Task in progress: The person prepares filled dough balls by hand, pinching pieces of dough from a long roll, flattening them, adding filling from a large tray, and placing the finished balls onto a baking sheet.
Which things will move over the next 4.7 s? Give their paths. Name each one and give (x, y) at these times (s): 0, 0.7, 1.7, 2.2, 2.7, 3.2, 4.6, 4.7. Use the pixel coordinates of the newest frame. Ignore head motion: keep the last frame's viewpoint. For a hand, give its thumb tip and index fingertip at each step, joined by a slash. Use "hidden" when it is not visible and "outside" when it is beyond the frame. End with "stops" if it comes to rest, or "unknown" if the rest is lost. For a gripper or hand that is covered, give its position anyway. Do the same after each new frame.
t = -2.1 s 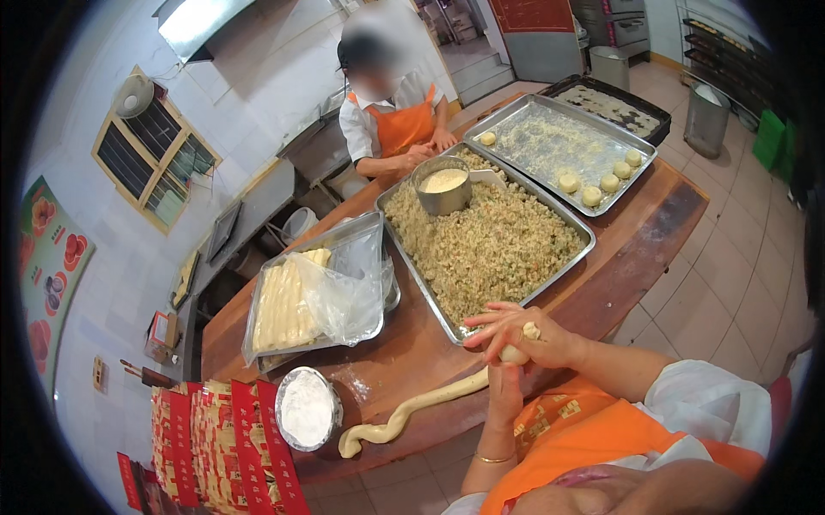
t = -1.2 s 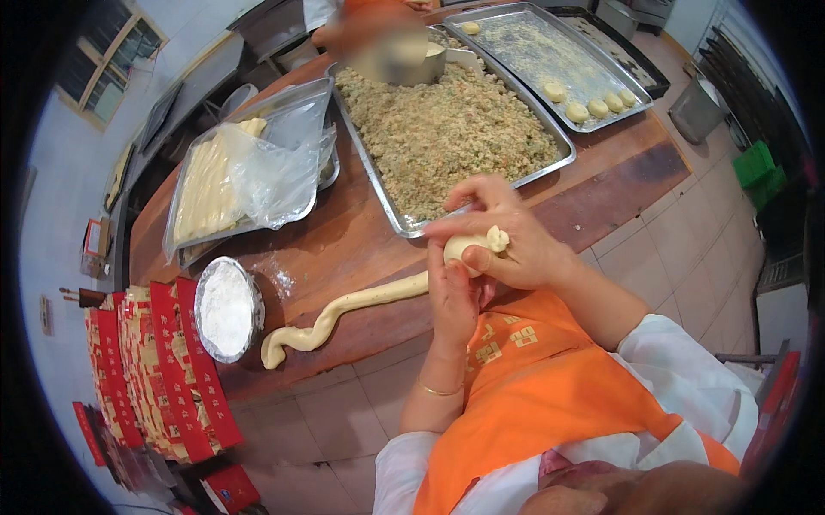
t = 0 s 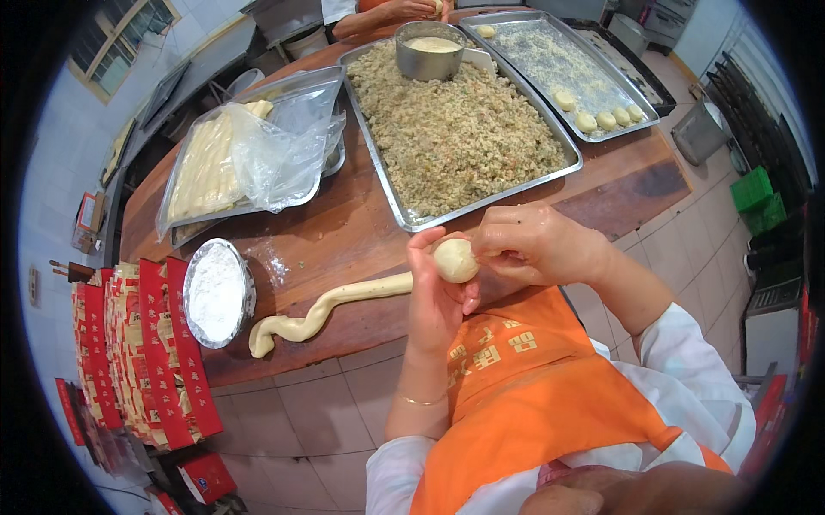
round filled dough ball: (455, 260) (486, 264) (476, 278) (465, 292) (455, 271) (463, 247) (585, 98) (585, 98)
left hand: (408, 248)/(437, 231) (504, 261)/(511, 246) (508, 220)/(502, 211) (500, 234)/(501, 210) (500, 225)/(493, 205) (465, 221)/(491, 216) (466, 204)/(467, 201) (461, 209)/(462, 203)
right hand: (491, 265)/(498, 255) (522, 267)/(517, 260) (572, 226)/(570, 207) (568, 234)/(562, 222) (577, 233)/(572, 224) (515, 260)/(516, 211) (592, 93)/(592, 78) (599, 88)/(600, 78)

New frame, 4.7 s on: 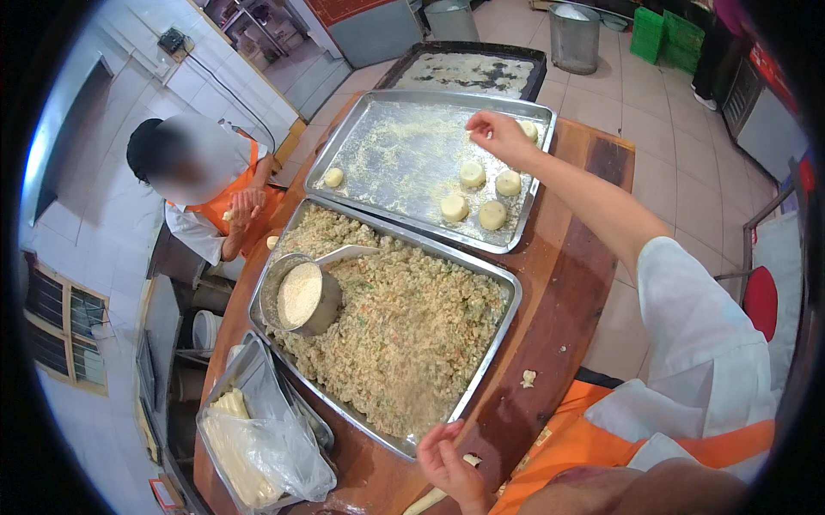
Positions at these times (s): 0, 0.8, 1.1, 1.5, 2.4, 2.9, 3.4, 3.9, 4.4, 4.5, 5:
long dough rope: (423, 502) (423, 502) (411, 508) stops
dough piece for a filled ball: hidden hidden hidden hidden (453, 462) (497, 436) (485, 449) (491, 447) (498, 446) (498, 450) hidden
left hand: (442, 440)/(440, 428) (432, 494)/(431, 488) (463, 475)/(443, 468) (465, 471)/(449, 466) (461, 457)/(439, 451) (490, 439)/(482, 433) (470, 451)/(464, 440) (521, 412)/(503, 379) (507, 401)/(490, 369) (508, 405)/(490, 374) (518, 410)/(495, 385)
right hand: (475, 147)/(467, 134) (470, 180)/(458, 158) (479, 288)/(475, 285) (466, 474)/(452, 465) (469, 472)/(472, 463) (516, 405)/(506, 398) (489, 447)/(479, 448) (519, 393)/(504, 390) (541, 376)/(528, 377) (534, 386)/(520, 388) (381, 337)/(370, 294)

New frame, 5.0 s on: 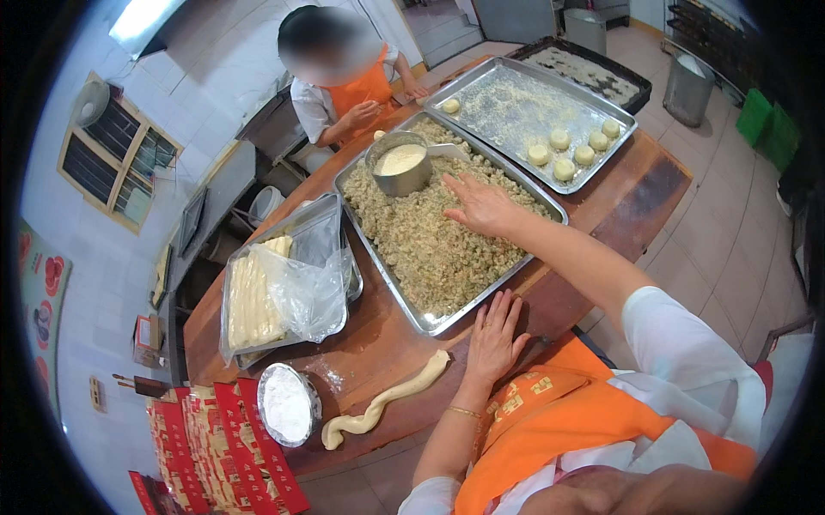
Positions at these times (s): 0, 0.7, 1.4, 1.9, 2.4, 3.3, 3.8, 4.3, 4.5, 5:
dough piece for a filled ball: hidden hidden hidden hidden (487, 343) (459, 300) (453, 263) (453, 265) (447, 258) (439, 262)
small lump of filling: hidden hidden hidden (459, 194) (458, 198) (468, 197) (459, 211) (452, 257) (450, 258) (445, 259)
left hand: (527, 335)/(519, 299) (532, 328)/(519, 299) (535, 327)/(526, 296) (514, 348)/(504, 327) (480, 341)/(481, 333) (446, 288)/(451, 276) (429, 257)/(439, 247) (428, 250)/(440, 239) (439, 245)/(446, 236) (404, 256)/(431, 233)
right hand: (451, 216)/(457, 182) (449, 208)/(462, 203) (445, 179)/(456, 197) (444, 183)/(458, 202) (453, 175)/(445, 195) (462, 172)/(452, 188) (453, 216)/(448, 209) (459, 263)/(442, 246) (458, 256)/(448, 241) (450, 264)/(446, 249)

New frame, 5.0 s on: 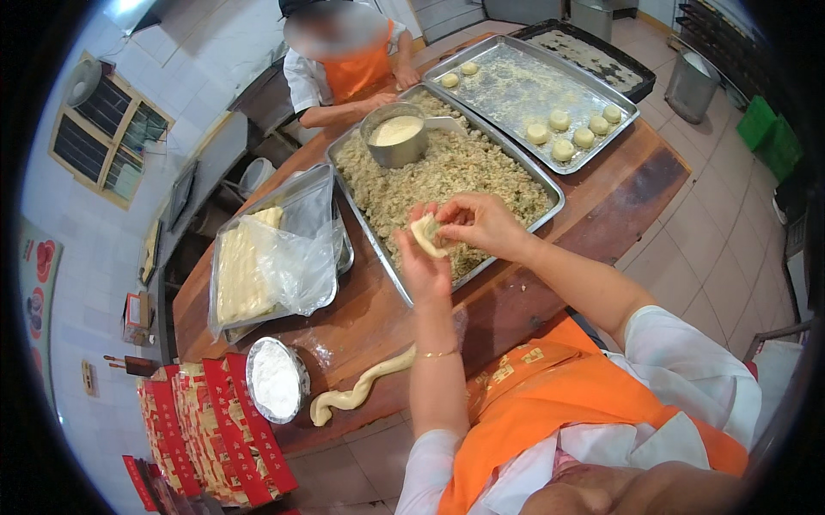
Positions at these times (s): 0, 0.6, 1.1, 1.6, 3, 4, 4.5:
dough piece for a filled ball: (431, 236) (439, 243) (432, 247) (434, 236) (401, 275) (409, 331) (402, 341)
small lump of filling: (437, 233) (440, 242) (436, 239) (432, 236) (400, 277) (409, 332) (400, 343)
left hand: (395, 229)/(423, 206) (405, 227)/(421, 226) (407, 231)/(422, 230) (414, 227)/(420, 216) (379, 269)/(390, 261) (387, 320)/(398, 316) (384, 327)/(394, 326)
right hand: (442, 238)/(438, 223) (441, 227)/(430, 190) (435, 242)/(424, 228) (442, 223)/(438, 210) (515, 253)/(508, 240) (475, 281)/(472, 277) (469, 291)/(465, 287)

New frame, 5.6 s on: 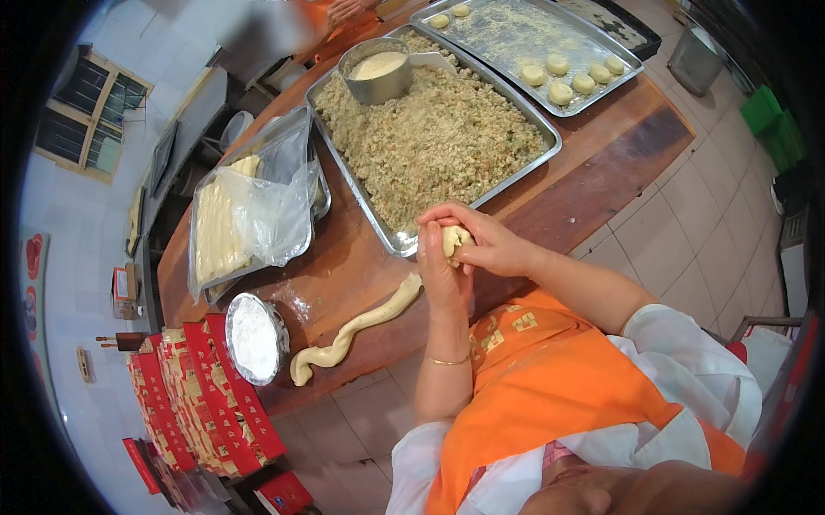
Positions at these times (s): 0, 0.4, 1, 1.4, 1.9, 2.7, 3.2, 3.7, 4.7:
dough piece for a filled ball: (454, 242) (465, 243) (476, 251) (479, 258) (490, 263) (485, 273) (484, 265) (486, 267) (479, 266)
small lump of filling: (442, 261) (469, 246) hidden hidden hidden hidden hidden hidden hidden
small dough scrap: hidden hidden hidden hidden hidden (514, 265) (516, 249) (524, 250) (514, 248)
left hand: (427, 225)/(448, 216) (428, 233)/(454, 206) (438, 235)/(465, 206) (443, 241)/(465, 214) (457, 255)/(469, 227) (450, 275)/(482, 229) (479, 273)/(471, 231) (471, 279)/(475, 234) (470, 258)/(479, 234)
right hand: (458, 255)/(421, 219) (450, 272)/(430, 227) (453, 266)/(431, 228) (455, 266)/(437, 253) (466, 277)/(442, 267) (473, 276)/(435, 268) (484, 265)/(438, 262) (492, 259)/(443, 270) (470, 270)/(452, 258)

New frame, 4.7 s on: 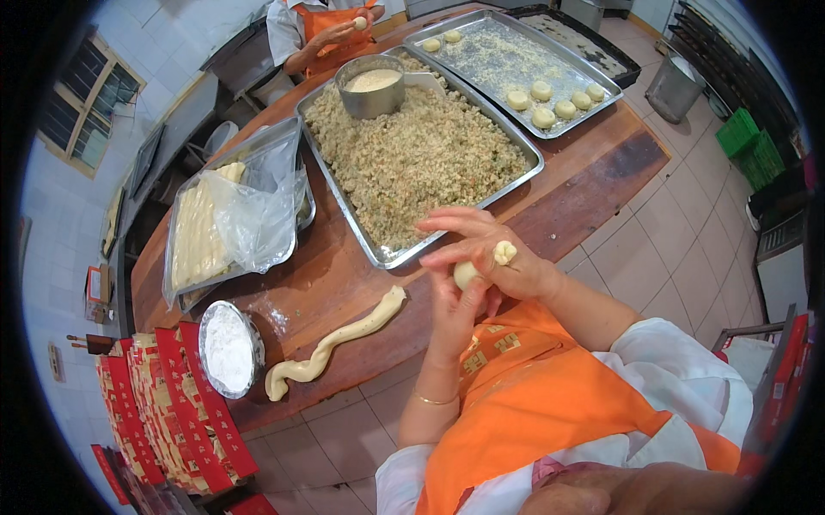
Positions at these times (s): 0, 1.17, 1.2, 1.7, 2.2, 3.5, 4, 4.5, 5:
dough piece for a filled ball: (468, 273) (451, 275) (452, 275) (464, 284) (446, 288) hidden (459, 294) (457, 299) (449, 292)
left hand: (459, 266)/(466, 244) (428, 266)/(454, 250) (430, 264)/(454, 249) (466, 281)/(473, 259) (462, 289)/(449, 276) (461, 279)/(465, 290) (443, 246)/(426, 220) (450, 253)/(437, 216) (443, 259)/(424, 227)
right hand: (462, 273)/(441, 264) (473, 277)/(474, 270) (473, 277)/(476, 271) (483, 282)/(465, 271) (506, 254)/(489, 242) (524, 254)/(515, 252) (532, 257)/(525, 255) (534, 247)/(527, 243) (541, 245)/(532, 240)

